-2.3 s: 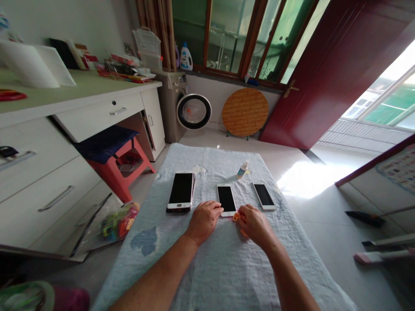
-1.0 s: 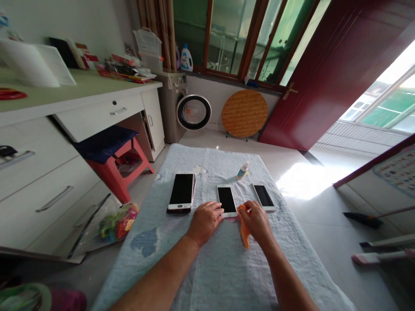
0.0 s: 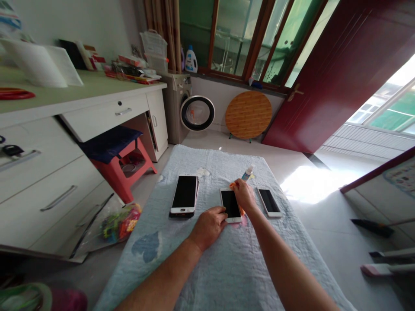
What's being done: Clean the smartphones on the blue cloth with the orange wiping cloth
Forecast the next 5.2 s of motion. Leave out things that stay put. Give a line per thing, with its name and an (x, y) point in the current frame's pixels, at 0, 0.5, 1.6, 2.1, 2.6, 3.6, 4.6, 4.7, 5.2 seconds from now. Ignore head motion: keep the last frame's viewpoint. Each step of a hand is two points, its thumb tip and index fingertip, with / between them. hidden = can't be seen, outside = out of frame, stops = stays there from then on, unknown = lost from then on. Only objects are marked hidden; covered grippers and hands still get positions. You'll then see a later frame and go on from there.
orange wiping cloth: (233, 187) (227, 185) (219, 202) (221, 212) (243, 212) (236, 230) (240, 220) (241, 219) (246, 220)
left hand: (226, 221)/(230, 218) (228, 222)/(231, 217) (226, 220)/(226, 213) (222, 218)/(221, 199) (229, 222)/(227, 205) stops
right hand: (236, 185)/(233, 187) (229, 183)/(226, 183) (222, 201)/(218, 202) (225, 212)/(223, 216) (246, 196)/(243, 198) (239, 226)/(237, 229) (239, 220)/(238, 224) (242, 215)/(242, 220) (246, 212)/(241, 213)

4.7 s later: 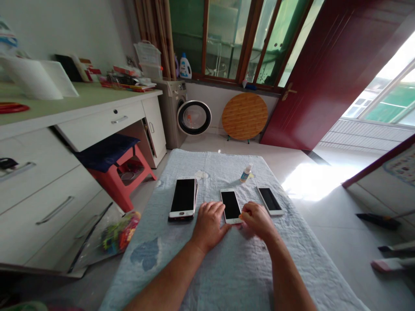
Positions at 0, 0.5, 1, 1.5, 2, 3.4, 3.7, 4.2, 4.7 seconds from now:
orange wiping cloth: (242, 219) (247, 220) (252, 219) (242, 224) (243, 223) (244, 222) (241, 213) (228, 206) (229, 206)
rose-gold iPhone with white front: (231, 206) (231, 205) (232, 203) (221, 202) (224, 203) (223, 206) (225, 207) stops
left hand: (233, 224)/(227, 207) (231, 224)/(229, 208) (238, 226)/(229, 201) (227, 216)/(220, 194) (224, 216)/(221, 197) (232, 222)/(221, 201) (232, 224)/(222, 203) (235, 224)/(227, 207) (235, 226)/(227, 207)
right hand: (243, 215)/(243, 220) (247, 211)/(242, 213) (250, 207)/(246, 205) (239, 211)/(231, 206) (238, 210)/(234, 208) (240, 207)/(240, 207) (241, 199)/(239, 199) (232, 205)/(228, 206) (233, 205)/(229, 206)

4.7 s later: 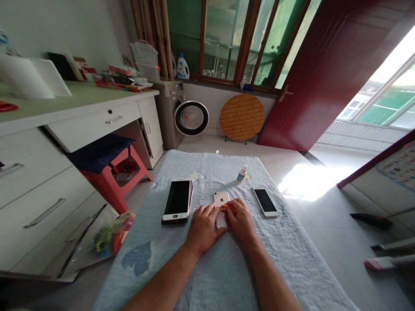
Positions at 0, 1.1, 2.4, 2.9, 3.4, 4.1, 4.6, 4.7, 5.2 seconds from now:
orange wiping cloth: (224, 208) (225, 216) (225, 220) (218, 223) (229, 221) (229, 226) (217, 221) (219, 215) (218, 216)
left hand: (229, 228)/(222, 209) (225, 225)/(221, 210) (225, 226)/(221, 210) (222, 226)/(221, 210) (221, 228)/(222, 209) (225, 227)/(221, 208) (221, 225)/(221, 209) (223, 226)/(221, 209) (222, 222)/(220, 208)
right hand: (228, 207)/(223, 208) (229, 217)/(223, 218) (230, 220)/(225, 222) (224, 223)/(218, 226) (230, 221)/(230, 223) (231, 224)/(228, 226) (220, 220)/(216, 224) (223, 215)/(219, 218) (224, 216)/(218, 217)

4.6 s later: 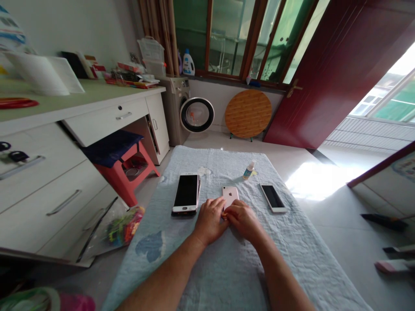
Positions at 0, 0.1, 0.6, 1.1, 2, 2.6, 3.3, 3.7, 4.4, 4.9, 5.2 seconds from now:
orange wiping cloth: (225, 215) (227, 209) (226, 209) (233, 196) (232, 186) (224, 184) (238, 194) (241, 205) (240, 201) (236, 202) (239, 192)
right hand: (228, 213)/(224, 218) (231, 209)/(227, 212) (232, 210)/(225, 211) (236, 195)/(233, 199) (233, 184)/(231, 185) (226, 184)/(224, 184) (241, 192)/(239, 194) (242, 206)/(242, 209) (241, 202)/(241, 205) (236, 201)/(236, 203) (239, 192)/(239, 195)

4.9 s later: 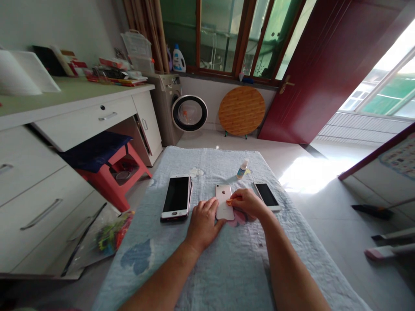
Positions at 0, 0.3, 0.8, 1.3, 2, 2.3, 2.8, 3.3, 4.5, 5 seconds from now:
orange wiping cloth: (230, 203) (232, 192) (236, 188) (233, 196) (235, 200) (225, 191) (226, 190) (217, 188) (215, 189) hidden
left hand: (226, 219)/(220, 201) (226, 219)/(221, 203) (226, 220)/(224, 210) (225, 218)/(225, 207) (225, 219)/(224, 210) (225, 220)/(224, 210) (225, 219)/(224, 209) (226, 219)/(225, 208) (225, 219)/(224, 210) (223, 218)/(218, 191)
right hand: (229, 202)/(230, 203) (232, 192)/(232, 195) (237, 187)/(237, 188) (234, 196)/(231, 198) (230, 192)/(230, 194) (225, 192)/(223, 196) (226, 189)/(224, 192) (218, 191)/(214, 188) (216, 193)/(212, 190) (220, 209)/(216, 211)

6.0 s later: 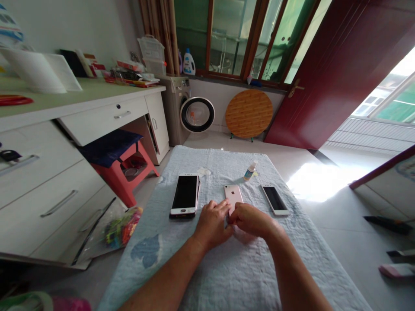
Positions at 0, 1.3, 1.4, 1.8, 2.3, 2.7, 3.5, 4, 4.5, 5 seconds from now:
orange wiping cloth: hidden (259, 233) (256, 233) (253, 234) (250, 236) (264, 232) (239, 193) (241, 204) (250, 221) (249, 220)
right hand: (237, 221)/(228, 227) (241, 224)/(240, 220) (239, 221)/(238, 220) (234, 217)/(231, 219) (234, 214)/(234, 217) (250, 217)/(249, 216) (241, 191)/(239, 196) (239, 191)/(237, 191) (243, 206)/(241, 205) (242, 208)/(240, 209)

